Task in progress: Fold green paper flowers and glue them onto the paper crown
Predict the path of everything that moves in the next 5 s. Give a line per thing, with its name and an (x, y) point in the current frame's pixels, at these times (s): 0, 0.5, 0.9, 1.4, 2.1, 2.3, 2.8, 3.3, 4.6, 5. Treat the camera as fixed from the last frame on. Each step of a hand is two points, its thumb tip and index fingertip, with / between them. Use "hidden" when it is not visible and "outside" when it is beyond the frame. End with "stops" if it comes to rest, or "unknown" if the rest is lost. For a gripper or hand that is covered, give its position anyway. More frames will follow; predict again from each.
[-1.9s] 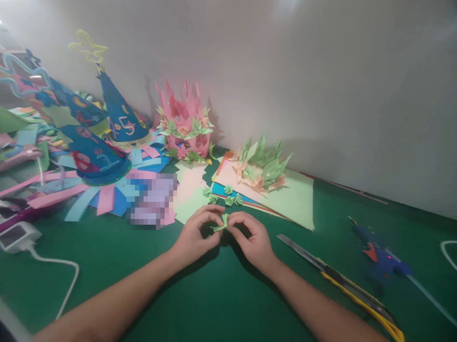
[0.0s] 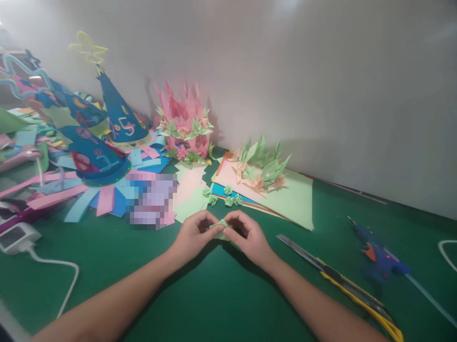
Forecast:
small folded green paper piece: (224, 230) (225, 238) (226, 238) (227, 239) (226, 239) (224, 241) (221, 228) (219, 235) (219, 218) (218, 219)
left hand: (224, 226)/(217, 228) (227, 229)/(220, 232) (225, 232)/(222, 232) (226, 233)/(222, 236) (226, 234)/(221, 237) (226, 233)/(220, 239) (225, 223)/(216, 226) (220, 220)/(215, 229) (216, 218)/(218, 213) (218, 219)/(220, 213)
right hand: (224, 229)/(226, 225) (226, 227)/(227, 229) (225, 227)/(227, 230) (227, 228)/(226, 228) (224, 228)/(225, 234) (223, 229)/(223, 234) (227, 224)/(226, 225) (225, 226)/(228, 234) (223, 229)/(220, 225) (224, 231)/(217, 227)

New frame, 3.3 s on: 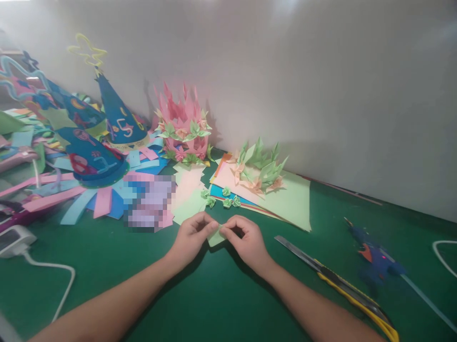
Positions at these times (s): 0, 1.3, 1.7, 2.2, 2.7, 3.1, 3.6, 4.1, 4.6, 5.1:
small folded green paper piece: (216, 237) (217, 220) (216, 221) (216, 220) (219, 225) (220, 225) (219, 226) (220, 228) (221, 224) (217, 218)
left hand: (218, 222)/(213, 231) (214, 220)/(216, 215) (215, 221)/(218, 215) (214, 223)/(220, 215) (216, 227)/(223, 220) (220, 227)/(223, 222) (219, 227)/(221, 221) (217, 228)/(221, 222) (222, 227)/(210, 206) (221, 223)/(214, 226)
right hand: (222, 228)/(226, 236) (221, 231)/(218, 227) (221, 233)/(215, 229) (221, 228)/(219, 229) (223, 225)/(225, 229) (223, 225)/(226, 230) (223, 226)/(231, 225) (226, 225)/(232, 226) (226, 226)/(231, 215) (222, 227)/(229, 219)

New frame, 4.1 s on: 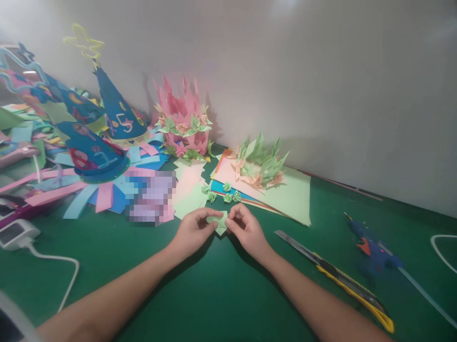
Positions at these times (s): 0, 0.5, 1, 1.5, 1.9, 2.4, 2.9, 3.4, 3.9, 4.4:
small folded green paper piece: (221, 222) (222, 218) (218, 213) (218, 220) (219, 221) (218, 222) (216, 221) (217, 222) (220, 221) (220, 225)
left hand: (218, 223)/(222, 216) (223, 221)/(211, 201) (222, 217)/(215, 220) (222, 222)/(214, 224) (224, 223)/(215, 225) (225, 223)/(215, 225) (224, 221)/(216, 225) (220, 218)/(215, 223) (222, 219)/(217, 223) (223, 222)/(218, 226)
right hand: (226, 220)/(233, 220) (227, 220)/(232, 210) (223, 222)/(230, 213) (228, 220)/(229, 217) (229, 219)/(229, 216) (226, 221)/(226, 220) (227, 225)/(220, 225) (231, 227)/(218, 222) (232, 214)/(228, 208) (225, 222)/(232, 229)

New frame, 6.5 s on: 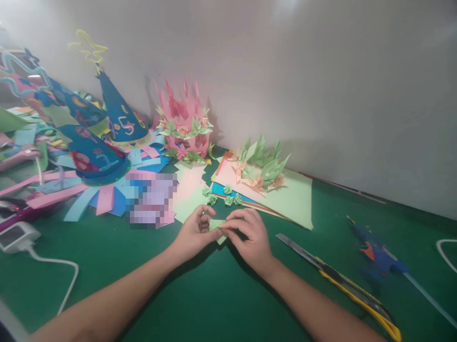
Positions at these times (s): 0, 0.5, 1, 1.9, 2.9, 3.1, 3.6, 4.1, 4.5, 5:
small folded green paper piece: (218, 230) (218, 226) (219, 223) (221, 226) (220, 218) stops
left hand: (225, 228)/(214, 215) (223, 226)/(214, 212) (222, 225)/(214, 211) (221, 227)/(210, 218) (221, 218)/(220, 228) (220, 216)/(219, 229) (222, 218)/(223, 227) (224, 222)/(227, 227) (227, 227)/(227, 228) (224, 223)/(223, 228)
right hand: (226, 226)/(222, 227) (230, 227)/(219, 226) (231, 227)/(227, 219) (225, 229)/(225, 228) (231, 226)/(222, 223) (229, 227)/(221, 226) (227, 223)/(226, 227) (227, 220)/(230, 229) (227, 221)/(229, 231) (226, 223)/(234, 220)

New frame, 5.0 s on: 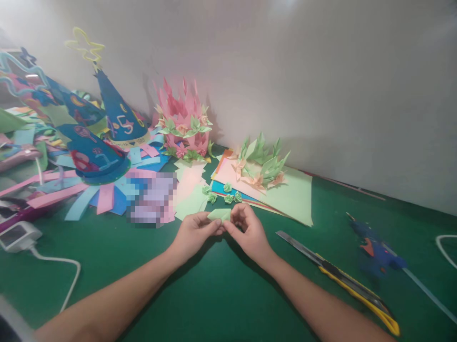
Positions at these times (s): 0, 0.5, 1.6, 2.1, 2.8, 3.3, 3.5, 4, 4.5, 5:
small folded green paper piece: (220, 216) (222, 218) (221, 225) (222, 229) (221, 229) (220, 229) (221, 229) (220, 229) (221, 227) (218, 226)
right hand: (226, 222)/(234, 218) (224, 224)/(225, 218) (226, 223)/(227, 222) (227, 225)/(223, 227) (227, 223)/(223, 224) (226, 224)/(223, 223) (227, 223)/(223, 224) (223, 225)/(227, 225) (225, 222)/(228, 222) (226, 224)/(224, 223)

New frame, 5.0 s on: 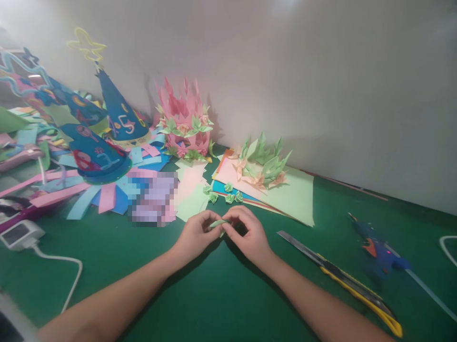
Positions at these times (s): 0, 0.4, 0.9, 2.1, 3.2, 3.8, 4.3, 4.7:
small folded green paper piece: (219, 225) (217, 227) (220, 227) (222, 227) (223, 234) (224, 237) (224, 234) (223, 228)
left hand: (224, 225)/(221, 224) (221, 229)/(223, 229) (225, 229)/(223, 229) (223, 221)/(225, 222) (221, 228)/(224, 229) (218, 231)/(221, 234) (217, 230)/(219, 235) (219, 223)/(221, 225)

